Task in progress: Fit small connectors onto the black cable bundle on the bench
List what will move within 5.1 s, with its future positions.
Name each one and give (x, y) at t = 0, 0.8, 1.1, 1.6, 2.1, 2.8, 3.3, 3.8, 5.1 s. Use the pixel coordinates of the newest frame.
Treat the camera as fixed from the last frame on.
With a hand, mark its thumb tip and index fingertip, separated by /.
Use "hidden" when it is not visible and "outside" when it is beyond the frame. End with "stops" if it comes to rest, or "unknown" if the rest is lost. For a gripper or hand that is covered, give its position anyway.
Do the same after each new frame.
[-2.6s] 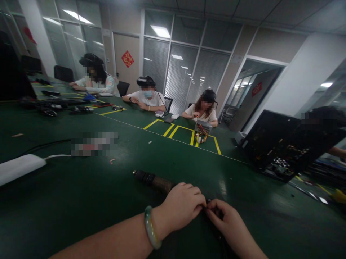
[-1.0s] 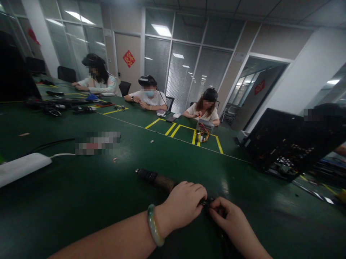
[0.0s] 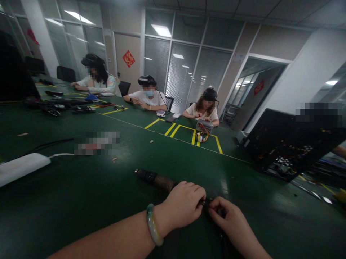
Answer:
left hand: (202, 206)/(203, 201) (203, 205)/(204, 203) (203, 206)/(204, 204) (203, 206)/(205, 204) (203, 205)/(204, 202) (203, 206)/(205, 203) (203, 206)/(204, 204) (202, 206)/(203, 203) (201, 216)/(208, 213)

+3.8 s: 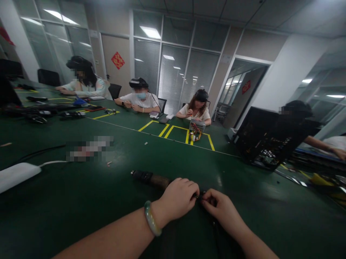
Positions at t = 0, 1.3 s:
left hand: (195, 198)/(196, 196) (194, 207)/(201, 204)

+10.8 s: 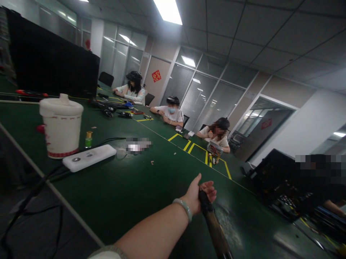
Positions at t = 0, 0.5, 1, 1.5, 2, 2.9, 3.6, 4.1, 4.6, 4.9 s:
black corded electric screwdriver: (216, 232) (209, 219) (208, 195) (200, 190) (199, 190) (198, 190) (201, 193) (199, 197) (193, 186) (195, 188)
left hand: (201, 175)/(210, 184) (192, 165)/(193, 172) (180, 162)/(181, 167) (178, 159)/(180, 162) (183, 162)/(183, 162) (205, 199)/(203, 189) (201, 200)/(203, 190) (204, 208)/(207, 200) (204, 203)/(213, 195) (212, 209)/(216, 203)

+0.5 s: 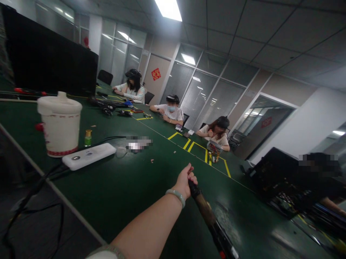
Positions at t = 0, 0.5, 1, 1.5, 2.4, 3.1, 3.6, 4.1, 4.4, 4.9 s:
black corded electric screwdriver: (209, 217) (208, 192) (200, 188) (199, 188) (198, 188) (201, 190) (199, 194) (193, 184) stops
left hand: (192, 164)/(193, 170) (179, 160)/(181, 165) (178, 157)/(180, 160) (183, 161)/(183, 160) (205, 196)/(202, 187) (200, 197)/(203, 188) (204, 205)/(207, 197) (204, 201)/(212, 192) (211, 206)/(215, 201) (213, 208)/(215, 204)

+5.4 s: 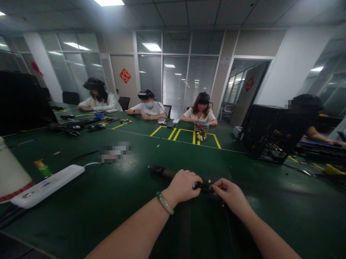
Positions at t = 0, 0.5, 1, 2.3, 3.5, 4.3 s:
right hand: (213, 186)/(213, 189) (212, 192)/(214, 195) (213, 192)/(213, 194) (212, 196)/(212, 197) (210, 193)/(211, 196) (210, 193)/(210, 195)

